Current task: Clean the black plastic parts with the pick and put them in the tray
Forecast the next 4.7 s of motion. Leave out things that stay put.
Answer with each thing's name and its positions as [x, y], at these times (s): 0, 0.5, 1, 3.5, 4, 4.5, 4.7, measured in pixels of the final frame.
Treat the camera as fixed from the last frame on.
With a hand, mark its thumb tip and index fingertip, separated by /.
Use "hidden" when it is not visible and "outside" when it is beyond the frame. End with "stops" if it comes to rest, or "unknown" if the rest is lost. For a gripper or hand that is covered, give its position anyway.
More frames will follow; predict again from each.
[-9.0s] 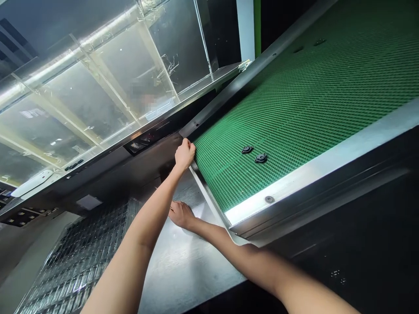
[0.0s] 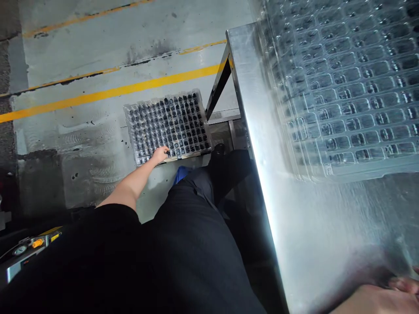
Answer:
left hand: [169, 146]/[168, 147] [167, 147]/[166, 147] [189, 125]/[190, 122] outside outside outside outside

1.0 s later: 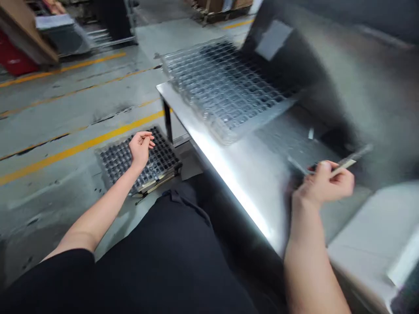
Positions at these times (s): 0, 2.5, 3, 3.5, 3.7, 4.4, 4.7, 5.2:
white-handled metal pick: [347, 163] hidden hidden [341, 166] [334, 167] [338, 162] [345, 162] [331, 160]
small black plastic part: hidden hidden hidden [322, 162] [319, 161] [322, 160] [325, 161] [327, 148]
left hand: [151, 138]/[152, 136] [333, 159]/[317, 163] [322, 160]/[316, 164] [331, 160]/[318, 164] [338, 153]/[316, 159] [339, 156]/[327, 153] [336, 159]/[330, 163] [335, 148]/[329, 149]

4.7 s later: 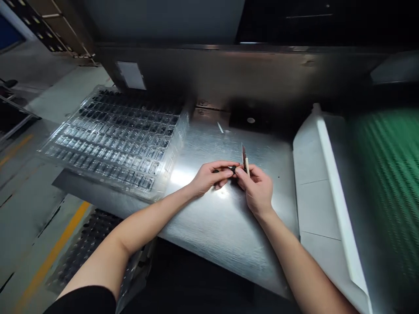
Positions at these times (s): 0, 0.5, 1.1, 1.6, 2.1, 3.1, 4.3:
white-handled metal pick: [245, 161] [236, 166] [237, 169] [237, 168] [236, 168] [240, 167] [242, 176]
small black plastic part: [233, 170] [225, 160] [222, 156] [223, 157] [221, 156] [223, 159] [220, 168]
left hand: [235, 173]/[238, 166] [227, 164]/[229, 155] [225, 160]/[224, 151] [225, 160]/[225, 152] [223, 159]/[224, 151] [226, 161]/[226, 153] [222, 162]/[218, 163]
right hand: [236, 169]/[235, 171] [241, 169]/[237, 177] [235, 166]/[240, 178] [235, 166]/[240, 178] [235, 167]/[240, 177] [239, 164]/[242, 175] [234, 175]/[230, 172]

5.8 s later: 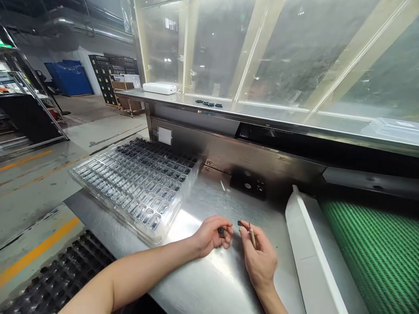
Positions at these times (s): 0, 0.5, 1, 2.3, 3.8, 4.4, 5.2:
white-handled metal pick: [252, 235] [243, 235] [240, 234] [242, 231] [242, 225] [235, 227] [233, 227]
small black plastic part: [240, 223] [234, 227] [229, 230] [231, 231] [233, 225] [226, 213] [225, 211]
left hand: [230, 224]/[229, 225] [235, 226]/[233, 228] [228, 225]/[232, 226] [234, 227]/[233, 224] [236, 227]/[234, 224] [228, 214]/[228, 211] [226, 213]/[227, 210]
right hand: [242, 229]/[240, 223] [235, 230]/[236, 223] [232, 228]/[231, 230] [236, 224]/[231, 229] [236, 227]/[232, 232] [234, 225]/[235, 236] [232, 225]/[234, 238]

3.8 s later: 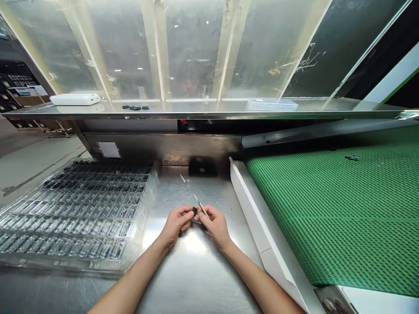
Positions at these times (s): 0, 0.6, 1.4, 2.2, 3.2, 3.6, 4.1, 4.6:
small black plastic part: [195, 211] [186, 204] [185, 203] [185, 203] [184, 204] [179, 215] hidden hidden
left hand: [195, 212]/[197, 210] [187, 205]/[189, 201] [185, 204]/[188, 201] [185, 204]/[186, 205] [183, 203]/[188, 204] [183, 206]/[188, 205] [184, 205]/[188, 212] [185, 213]/[190, 210]

